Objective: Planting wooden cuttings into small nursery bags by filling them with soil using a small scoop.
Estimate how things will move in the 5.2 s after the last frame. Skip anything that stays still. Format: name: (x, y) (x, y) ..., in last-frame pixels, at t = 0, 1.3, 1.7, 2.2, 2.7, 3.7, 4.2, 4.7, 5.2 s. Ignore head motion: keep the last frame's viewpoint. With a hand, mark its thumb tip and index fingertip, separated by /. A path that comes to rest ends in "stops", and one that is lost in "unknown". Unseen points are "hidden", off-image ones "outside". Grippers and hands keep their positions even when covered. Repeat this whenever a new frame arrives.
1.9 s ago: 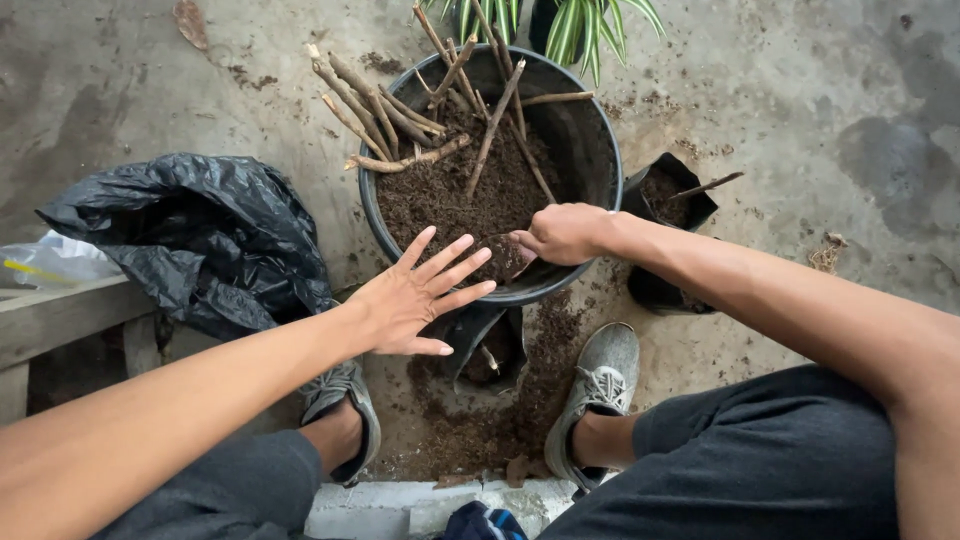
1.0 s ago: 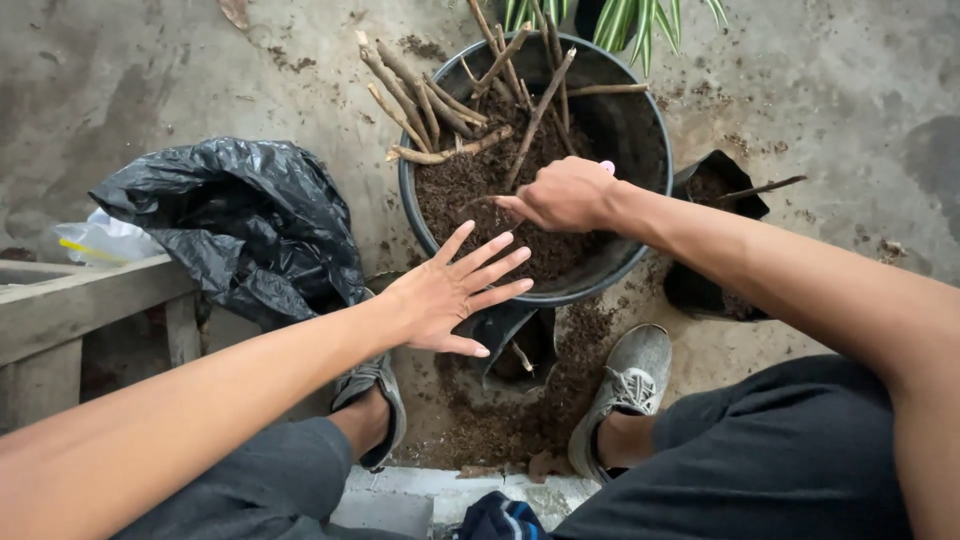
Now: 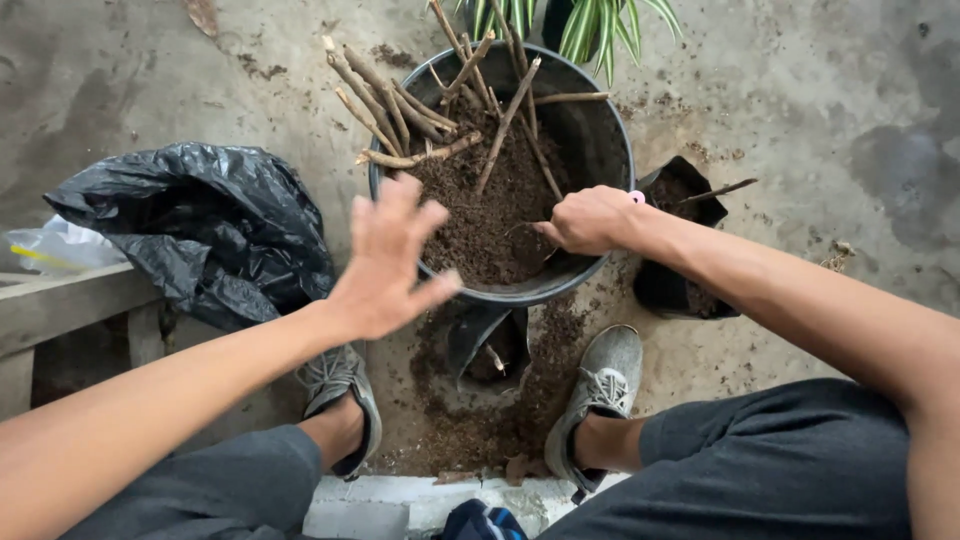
small pink scoop: (543, 237) (493, 198) (510, 239) (503, 248) (522, 228) (539, 393) (533, 369) (520, 335) (513, 348)
left hand: (458, 279)/(451, 195) (356, 163)/(358, 166) (359, 162)/(372, 172) (361, 155)/(382, 175) (363, 198)/(368, 205) (434, 369)/(449, 349) (436, 374)/(437, 359) (468, 377)/(461, 359) (486, 374)/(483, 368)
right hand: (537, 231)/(571, 240) (494, 199)/(518, 209) (506, 234)/(530, 243) (482, 234)/(518, 265) (518, 212)/(563, 239) (544, 384)/(582, 396) (531, 353)/(559, 375) (549, 358)/(556, 349) (553, 368)/(555, 367)

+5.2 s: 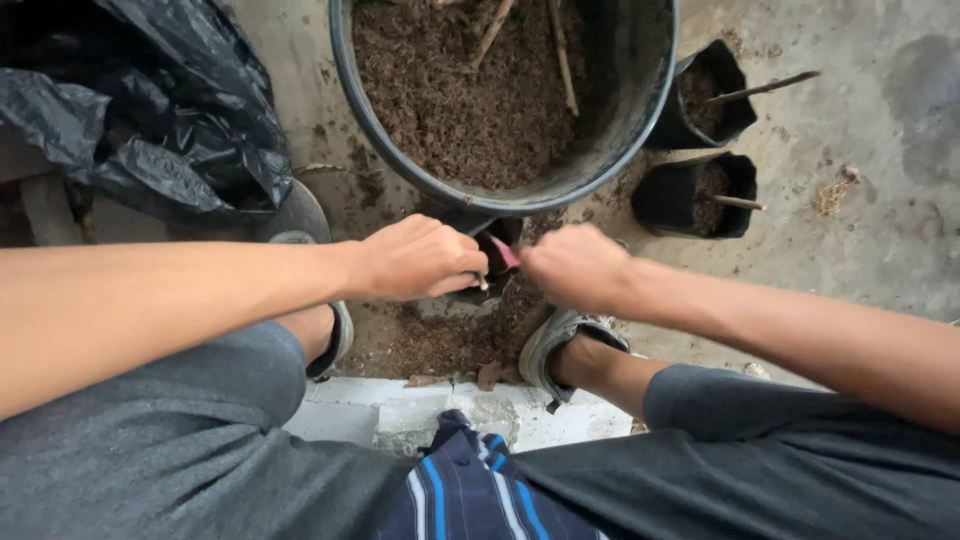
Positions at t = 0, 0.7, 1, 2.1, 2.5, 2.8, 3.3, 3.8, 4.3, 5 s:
small pink scoop: (504, 252) hidden hidden (477, 241) (496, 243) (527, 247) (527, 249) (512, 246) (494, 236) (522, 248)
short wooden cutting: (482, 279) (488, 287) (483, 290) (474, 300) (474, 283) (474, 283) (474, 283) (474, 283) (474, 283) (482, 290)
left hand: (474, 278)/(470, 271) (477, 283)/(473, 276) (479, 282)/(467, 279) (467, 284)/(457, 282) (454, 288)/(463, 252) (401, 292)/(457, 265) (399, 258)/(414, 251) (390, 258)/(412, 252) (396, 259)/(413, 250) (469, 280)/(460, 271)
right hand: (548, 276)/(548, 275) (512, 286)/(520, 290) (515, 281)/(515, 275) (512, 252)/(518, 258) (533, 265)/(537, 264) (551, 263)/(569, 270) (553, 264)/(566, 260) (553, 273)/(561, 277) (539, 256)/(547, 264) (563, 272)/(561, 274)

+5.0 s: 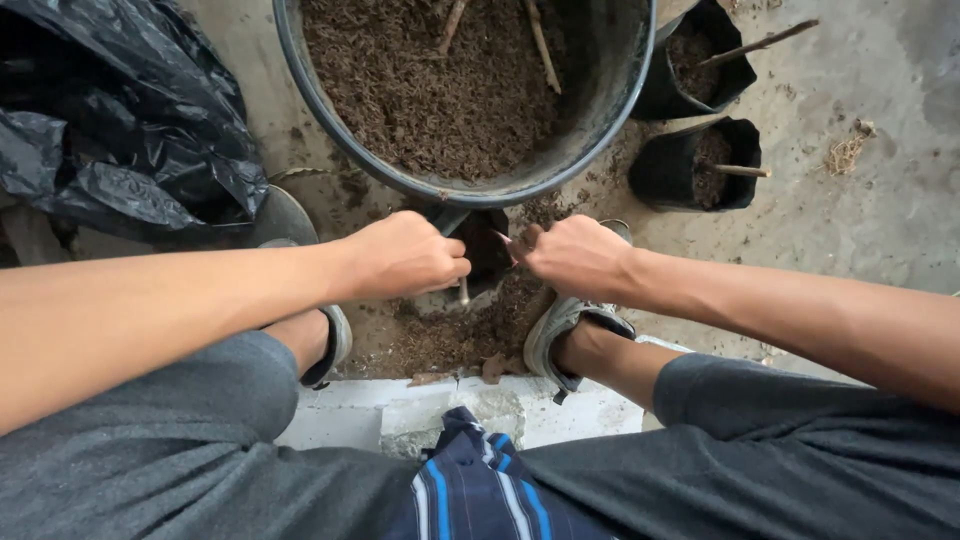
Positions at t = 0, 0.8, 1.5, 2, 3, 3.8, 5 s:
small pink scoop: (506, 240) (480, 260) (482, 255) (566, 249) outside (438, 64) (509, 97)
short wooden cutting: (463, 288) (468, 281) (472, 276) (461, 265) stops
left hand: (453, 278)/(443, 269) (460, 262)/(444, 263) (468, 265)/(450, 260) (394, 217)/(367, 225) (264, 8)/outside outside outside/(293, 12)
right hand: (549, 262)/(549, 264) (502, 284)/(493, 282) (512, 272)/(518, 277) (573, 248)/(668, 219) (481, 0)/(523, 6) (431, 57)/(492, 76) (491, 94)/(533, 96)

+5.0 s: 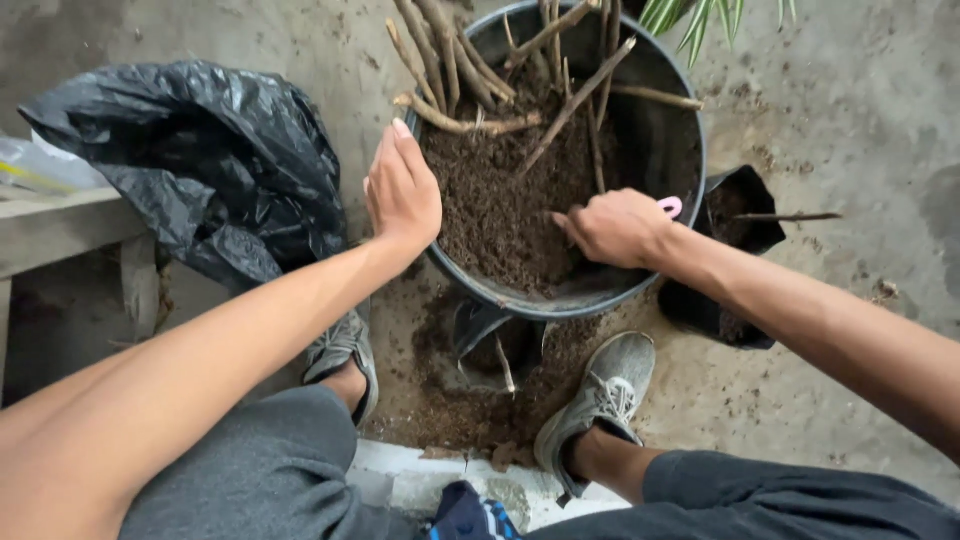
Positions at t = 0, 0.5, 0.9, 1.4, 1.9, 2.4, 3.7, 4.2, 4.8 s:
small pink scoop: (570, 229) (568, 237) (555, 248) (555, 243) (604, 287) (613, 397) (527, 372) (531, 388) (525, 341)
left hand: (395, 126)/(416, 150) (399, 124)/(417, 146) (400, 124)/(416, 145) (405, 135)/(405, 121) (412, 354)/(408, 340) (429, 373)/(458, 350) (443, 351)/(465, 325) (491, 369)/(491, 346) (500, 355)/(487, 349)
right hand: (556, 227)/(590, 230) (557, 228)/(591, 232) (540, 239)/(568, 259) (543, 227)/(576, 261) (610, 264)/(635, 316) (617, 379)/(632, 434) (521, 409)/(536, 392) (534, 412)/(548, 416) (528, 371)/(537, 375)

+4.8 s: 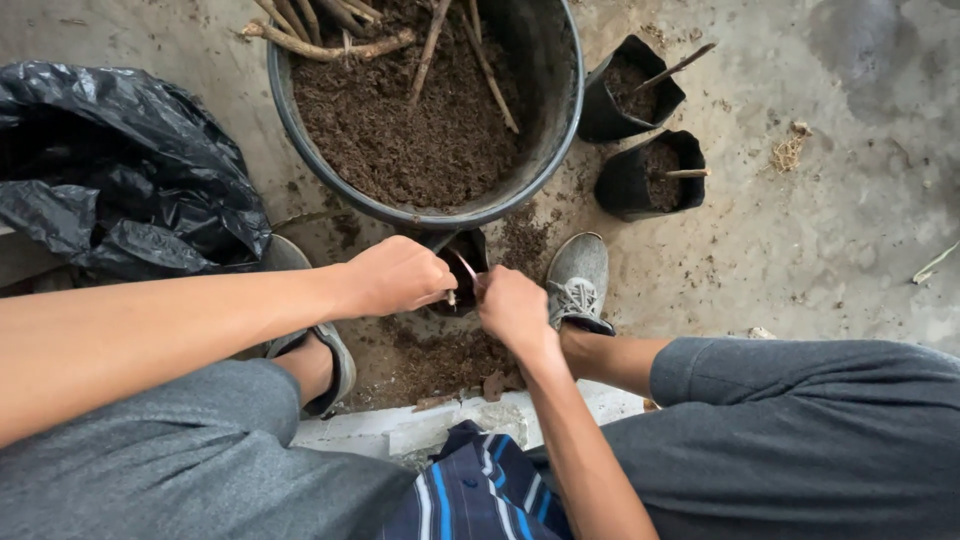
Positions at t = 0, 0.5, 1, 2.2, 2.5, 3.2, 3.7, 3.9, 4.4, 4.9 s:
small pink scoop: (468, 268) (473, 258) (490, 302) (472, 271) (469, 273) (528, 181) (525, 204) (522, 196) (512, 174) (512, 174)
short wooden cutting: (450, 295) (455, 297) (456, 290) (452, 291) (457, 291) (450, 289) (450, 289) (450, 289) (450, 289) (435, 276)
left hand: (447, 287)/(432, 285) (450, 284)/(432, 286) (452, 285)/(432, 282) (448, 278)/(430, 281) (447, 280)/(430, 286) (330, 259)/(306, 236) (423, 287)/(384, 276) (400, 267)/(379, 263) (438, 287)/(412, 283) (407, 283)/(400, 287)
right hand: (478, 295)/(491, 298) (483, 289)/(497, 285) (502, 327)/(513, 330) (496, 296)/(501, 299) (477, 279)/(491, 284) (541, 215)/(535, 191) (520, 212)/(545, 181) (586, 179)/(568, 177) (463, 280)/(481, 259) (489, 272)/(506, 273)

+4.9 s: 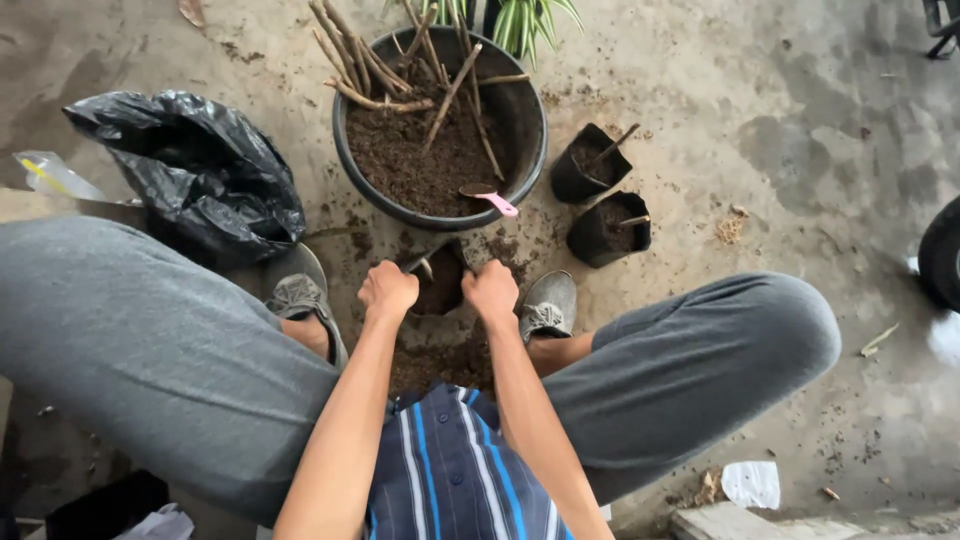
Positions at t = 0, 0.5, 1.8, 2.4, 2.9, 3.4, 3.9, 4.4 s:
short wooden cutting: (426, 270) (429, 287) (431, 287) (439, 285) (436, 286) (444, 296) (432, 299) (432, 295)
left hand: (403, 277)/(397, 285) (376, 241)/(379, 257) (392, 254)/(392, 269) (374, 241)/(382, 252) (380, 225)/(393, 238) (402, 227)/(415, 245) (424, 240)/(407, 253) (404, 297)/(401, 306)
right hand: (470, 275)/(484, 281) (491, 272)/(504, 280) (474, 264)/(471, 266) (486, 274)/(485, 284) (456, 259)/(450, 282) (472, 227)/(461, 244) (468, 254)/(466, 267) (455, 275)/(463, 287)

